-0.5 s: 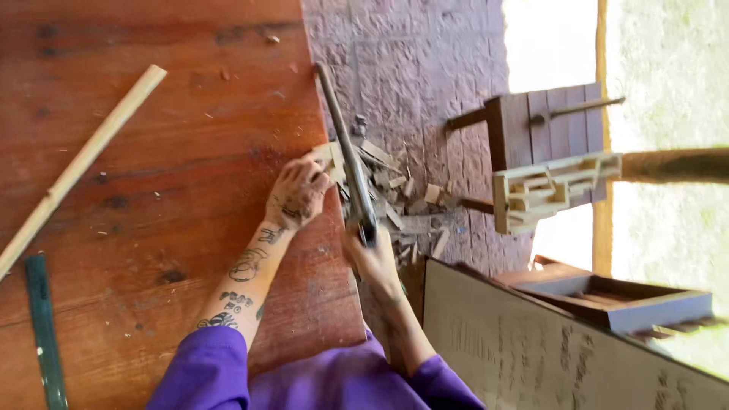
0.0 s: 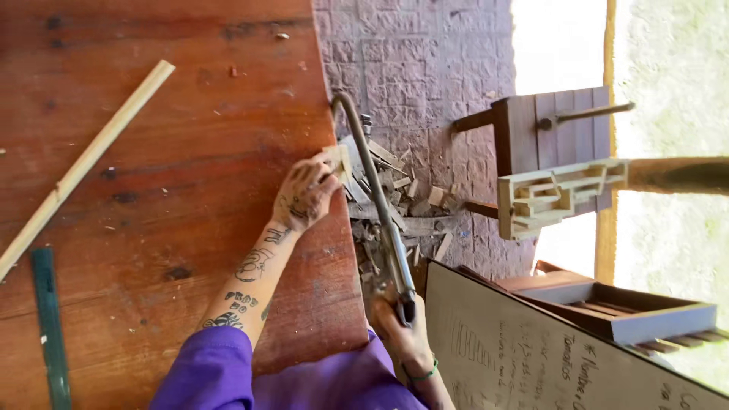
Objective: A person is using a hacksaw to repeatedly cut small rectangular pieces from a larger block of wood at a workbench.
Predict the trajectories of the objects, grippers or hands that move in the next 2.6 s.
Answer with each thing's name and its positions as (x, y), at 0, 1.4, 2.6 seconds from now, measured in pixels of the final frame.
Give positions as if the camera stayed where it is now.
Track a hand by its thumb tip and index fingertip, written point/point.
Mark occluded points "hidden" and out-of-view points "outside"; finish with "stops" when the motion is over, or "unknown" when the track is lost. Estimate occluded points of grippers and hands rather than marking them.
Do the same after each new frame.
hacksaw: (377, 205) (353, 147) (353, 149)
left hand: (335, 180)/(331, 184) (341, 178)/(329, 183) (320, 135)/(321, 132)
right hand: (369, 292)/(378, 301) (343, 211)/(347, 231) (343, 223)/(350, 236)

